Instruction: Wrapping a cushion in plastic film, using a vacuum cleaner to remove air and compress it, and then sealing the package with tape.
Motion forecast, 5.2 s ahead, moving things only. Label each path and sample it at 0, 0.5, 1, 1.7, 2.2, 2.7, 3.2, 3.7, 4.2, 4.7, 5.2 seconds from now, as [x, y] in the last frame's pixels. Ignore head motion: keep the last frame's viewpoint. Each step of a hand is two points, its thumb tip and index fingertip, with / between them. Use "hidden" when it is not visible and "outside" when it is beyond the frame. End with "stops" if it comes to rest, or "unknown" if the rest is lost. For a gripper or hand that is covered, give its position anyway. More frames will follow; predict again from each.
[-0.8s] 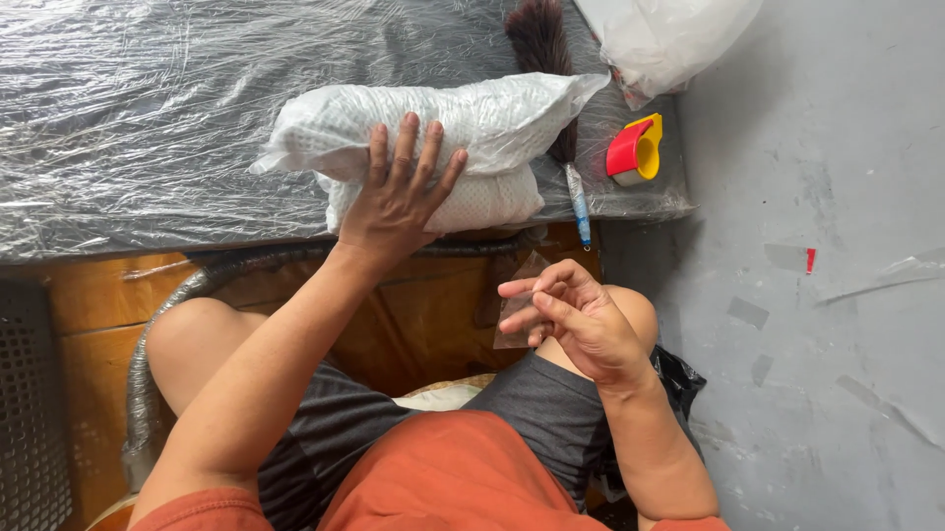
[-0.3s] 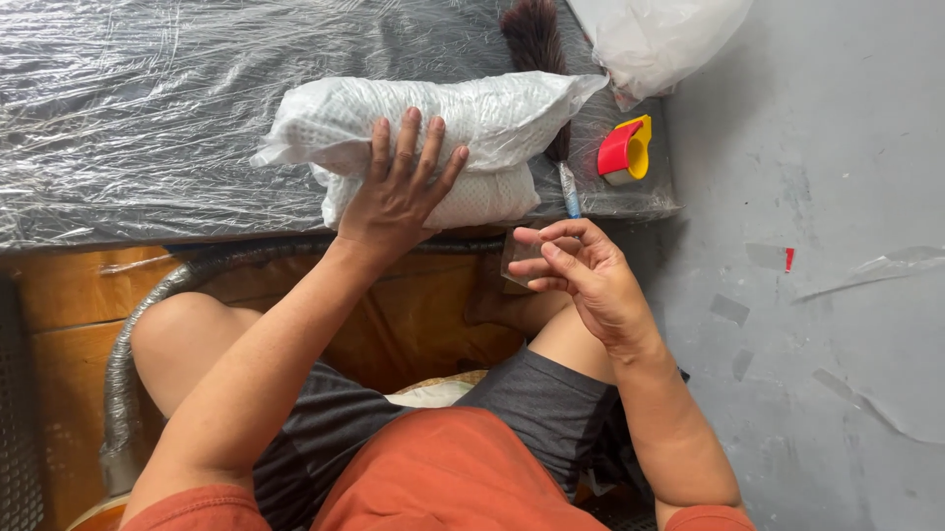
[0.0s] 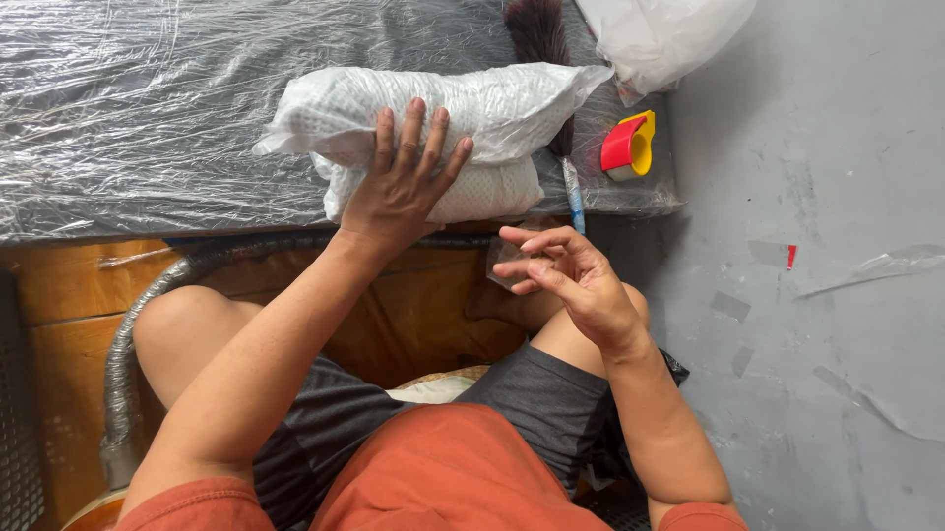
strip of clear tape: [509, 260] [489, 263] [486, 272] [467, 282] [483, 266] [481, 248] [487, 231] [489, 227] [486, 226] [540, 217] [501, 226]
left hand: [435, 224]/[472, 142] [462, 232]/[485, 153] [468, 220]/[482, 144] [473, 236]/[478, 138] [471, 239]/[481, 144] [470, 238]/[481, 144] [468, 261]/[480, 143] [465, 257]/[478, 143] [466, 247]/[477, 144] [462, 224]/[460, 135] [470, 222]/[457, 139]
right hand: [534, 266]/[529, 251] [507, 250]/[505, 246] [501, 258]/[498, 254] [476, 264]/[481, 262] [499, 248]/[499, 246] [505, 227]/[503, 228] [532, 202]/[537, 195] [544, 178]/[554, 174] [537, 188]/[546, 185] [593, 145]/[599, 146] [500, 145]/[511, 148]

